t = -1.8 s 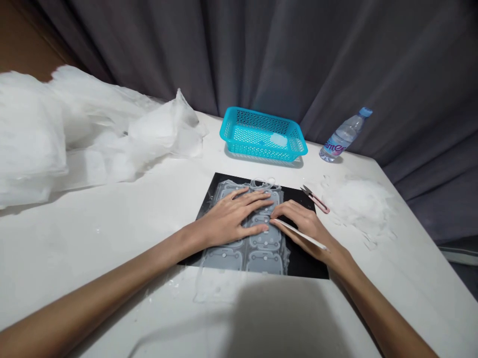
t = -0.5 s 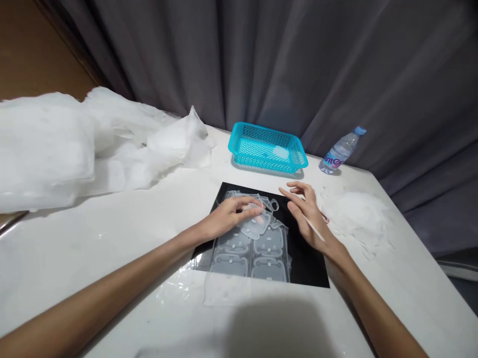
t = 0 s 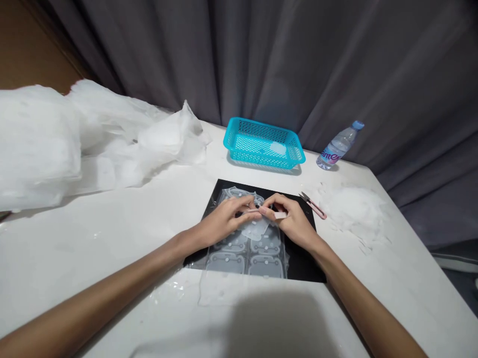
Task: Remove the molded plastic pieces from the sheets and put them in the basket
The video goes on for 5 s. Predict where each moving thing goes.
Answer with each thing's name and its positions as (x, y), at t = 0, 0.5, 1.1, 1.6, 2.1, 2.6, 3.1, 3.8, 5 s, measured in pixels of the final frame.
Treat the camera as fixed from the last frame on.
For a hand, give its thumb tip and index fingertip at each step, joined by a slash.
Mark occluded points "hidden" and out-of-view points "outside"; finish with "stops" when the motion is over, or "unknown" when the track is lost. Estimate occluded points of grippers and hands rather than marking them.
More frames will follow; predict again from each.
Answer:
white flat stick tool: (276, 215) (298, 200) (283, 220) (281, 216) (279, 216) (274, 217) (272, 215) (298, 219) (272, 243)
translucent molded plastic piece: (255, 225) (256, 219) (256, 210) (258, 208) (255, 208) (247, 202) (254, 149) stops
left hand: (262, 214)/(254, 219) (260, 208)/(252, 214) (248, 189)/(264, 197) (239, 180)/(263, 194) (236, 178)/(262, 196) (240, 183)/(255, 187) (251, 125)/(245, 121) (249, 243)/(253, 211) (245, 251)/(252, 215)
right hand: (262, 207)/(264, 214) (291, 189)/(287, 191) (279, 204)/(276, 206) (278, 203)/(272, 199) (274, 204)/(274, 202) (274, 201)/(275, 205) (273, 199)/(273, 204) (286, 202)/(270, 211) (249, 229)/(247, 233)

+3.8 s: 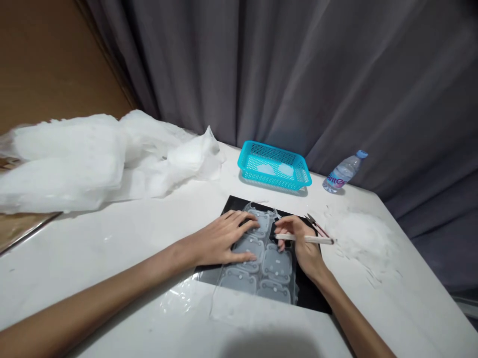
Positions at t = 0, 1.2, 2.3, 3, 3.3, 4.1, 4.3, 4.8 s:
white flat stick tool: (305, 239) (273, 261) (281, 269) (328, 236) (314, 248) (277, 225) (279, 225) (293, 238)
translucent molded plastic piece: (258, 223) (258, 223) (254, 220) (279, 210) (250, 239) (261, 238) (258, 233) (256, 230)
left hand: (257, 259)/(262, 228) (253, 267)/(261, 231) (257, 233)/(246, 215) (254, 217)/(246, 218) (257, 228)/(257, 224) (253, 244)/(261, 245) (252, 232)/(256, 232) (265, 230)/(250, 220)
right hand: (294, 221)/(278, 229) (258, 245)/(256, 248) (258, 241)/(251, 230) (295, 213)/(287, 213) (284, 228)/(265, 229) (276, 214)/(277, 221) (276, 211)/(275, 220) (271, 226)/(268, 230)

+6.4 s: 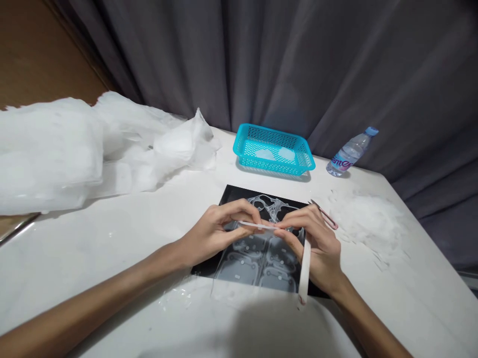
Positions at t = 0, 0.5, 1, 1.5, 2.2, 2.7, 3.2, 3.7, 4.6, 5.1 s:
white flat stick tool: (305, 266) (275, 230) (269, 224) stops
pink thread snips: (326, 216) (326, 216) (319, 208) (286, 220) (281, 227) (280, 228) stops
translucent molded plastic piece: (257, 226) (245, 228) (242, 228) (245, 224) (250, 229) (249, 229) (250, 230) (251, 231) (252, 234) (252, 236)
left hand: (260, 231)/(258, 227) (263, 234)/(267, 231) (260, 234)/(265, 232) (257, 233)/(263, 228) (254, 234)/(268, 232) (255, 234)/(269, 232) (255, 235)/(269, 231) (256, 237)/(267, 232) (256, 240)/(268, 233) (254, 241)/(267, 235)
right hand: (278, 230)/(277, 230) (288, 222)/(283, 219) (323, 206)/(324, 214) (290, 226)/(284, 223) (290, 235)/(273, 224) (290, 235)/(273, 225) (290, 235)/(273, 223) (291, 238)/(272, 227) (290, 240)/(273, 232) (291, 240)/(274, 235)

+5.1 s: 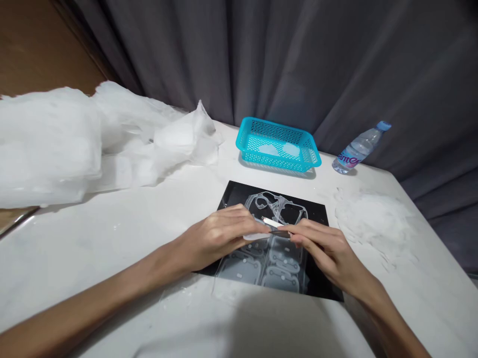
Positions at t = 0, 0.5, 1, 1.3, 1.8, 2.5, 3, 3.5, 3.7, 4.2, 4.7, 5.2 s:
pink thread snips: (285, 232) (285, 231) (285, 232) (285, 232) (285, 233) (286, 234) (286, 233) (286, 233) (286, 233) (286, 234) (308, 213) (316, 208)
left hand: (257, 240)/(271, 234) (257, 239)/(273, 234) (254, 240)/(279, 237) (253, 239)/(277, 236) (254, 239)/(276, 237) (252, 239)/(277, 235) (253, 240)/(276, 236) (252, 239)/(280, 236) (253, 239)/(281, 235) (252, 239)/(280, 236) (249, 236)/(276, 225) (261, 231)/(260, 215)
right hand: (296, 240)/(278, 234) (298, 238)/(278, 230) (296, 240)/(277, 225) (297, 241)/(278, 225) (296, 241)/(276, 229) (297, 241)/(278, 224) (297, 242)/(279, 226) (296, 242)/(277, 231) (296, 242)/(278, 233) (297, 241)/(282, 242) (309, 216)/(297, 217) (301, 208)/(299, 217)

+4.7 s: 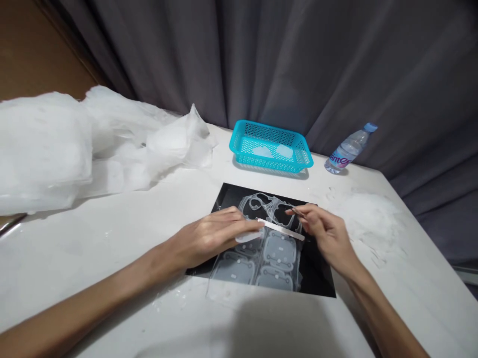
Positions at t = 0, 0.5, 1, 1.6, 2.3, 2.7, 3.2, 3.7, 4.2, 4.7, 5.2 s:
white flat stick tool: (282, 230) (282, 230) (282, 230) (282, 230) (281, 233) (279, 226) (293, 206) (289, 210) (293, 207) (316, 234) (286, 252)
pink thread snips: (299, 213) (308, 207) (305, 216) (315, 200) (314, 205) stops
translucent molded plastic piece: (248, 235) (241, 227) (247, 229) (251, 225) (256, 222) (255, 220) (259, 224) (247, 192) (257, 149) stops
left hand: (242, 237)/(267, 225) (254, 232)/(253, 217) (262, 221)/(260, 225) (250, 201)/(263, 210) (222, 178)/(266, 205) (222, 178)/(269, 210) (215, 181)/(280, 212) (259, 193)/(256, 190) (268, 220)/(268, 203) (258, 239)/(261, 205) (250, 256)/(262, 228)
right hand: (299, 216)/(289, 217) (293, 208)/(291, 217) (290, 211)/(288, 215) (317, 203)/(314, 197) (279, 233)/(284, 229) (283, 226)/(280, 229) (297, 211)/(297, 211) (289, 210)/(286, 202) (292, 207)/(285, 198) (306, 213)/(284, 215) (267, 241)/(261, 240)

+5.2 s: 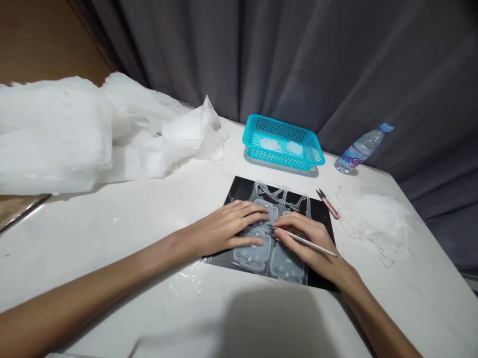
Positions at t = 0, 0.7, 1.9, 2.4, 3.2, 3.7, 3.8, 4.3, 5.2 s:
white flat stick tool: (306, 242) (294, 247) (292, 257) (294, 255) (333, 209) (336, 238) (346, 244) (295, 244) (295, 258)
translucent molded plastic piece: (264, 214) (264, 214) (264, 214) (264, 214) (289, 195) (266, 206) (266, 205) (272, 203) (270, 213)
left hand: (263, 246)/(274, 220) (271, 247)/(275, 219) (269, 246)/(273, 217) (264, 227)/(248, 202) (263, 226)/(248, 215) (268, 206)/(266, 214) (265, 205)/(265, 212) (267, 211)/(272, 213) (272, 211)/(274, 219)
right hand: (280, 233)/(274, 231) (273, 240)/(268, 238) (271, 240)/(267, 242) (272, 234)/(266, 232) (304, 190)/(310, 178) (299, 218)/(288, 223) (313, 209)/(295, 220) (280, 221)/(281, 208) (274, 233)/(273, 231)

